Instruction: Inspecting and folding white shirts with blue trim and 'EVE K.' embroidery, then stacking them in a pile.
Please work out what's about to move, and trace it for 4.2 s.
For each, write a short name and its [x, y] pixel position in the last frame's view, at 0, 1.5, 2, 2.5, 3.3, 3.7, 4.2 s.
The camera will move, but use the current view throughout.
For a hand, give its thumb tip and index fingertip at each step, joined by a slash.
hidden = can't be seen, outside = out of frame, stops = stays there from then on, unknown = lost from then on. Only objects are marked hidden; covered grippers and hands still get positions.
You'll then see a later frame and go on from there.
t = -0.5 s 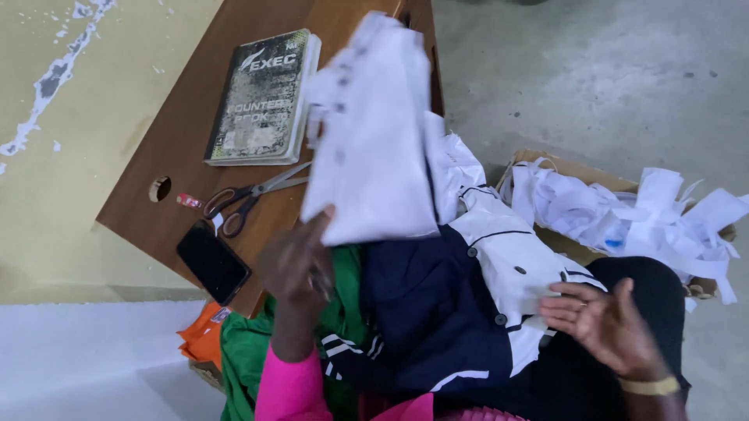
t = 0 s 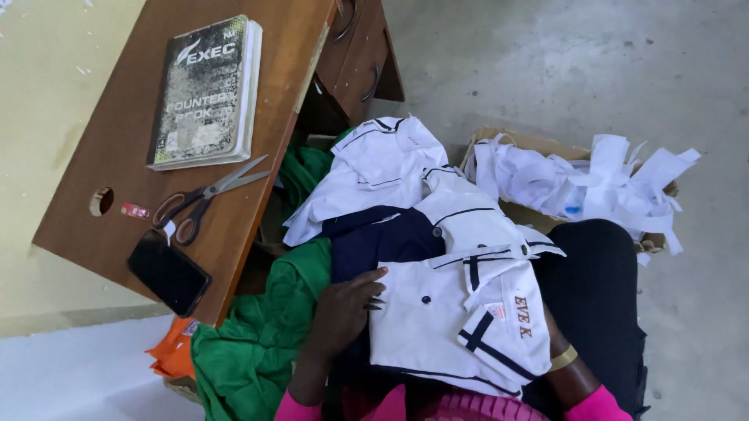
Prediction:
white shirt with blue trim and 'EVE K.' embroidery: [459, 318] [457, 297] [450, 313] [444, 310] [447, 299] [457, 314] [453, 307]
pink thread snips: [373, 304] [215, 241] stops
small red lighter: [135, 210] [135, 210] [108, 199] [488, 321] [478, 293] [449, 280] [224, 253]
left hand: [362, 311]/[386, 295] [153, 211]/[155, 206] [128, 210]/[123, 212] [488, 314]/[488, 308] [478, 298]/[481, 300] [434, 270]/[446, 278] [224, 262]/[215, 251]
right hand: [533, 270]/[492, 269] [537, 291]/[532, 289] [514, 323]/[515, 289] [512, 325]/[513, 288] [533, 309]/[527, 304] [531, 317]/[531, 305] [512, 296]/[517, 294]

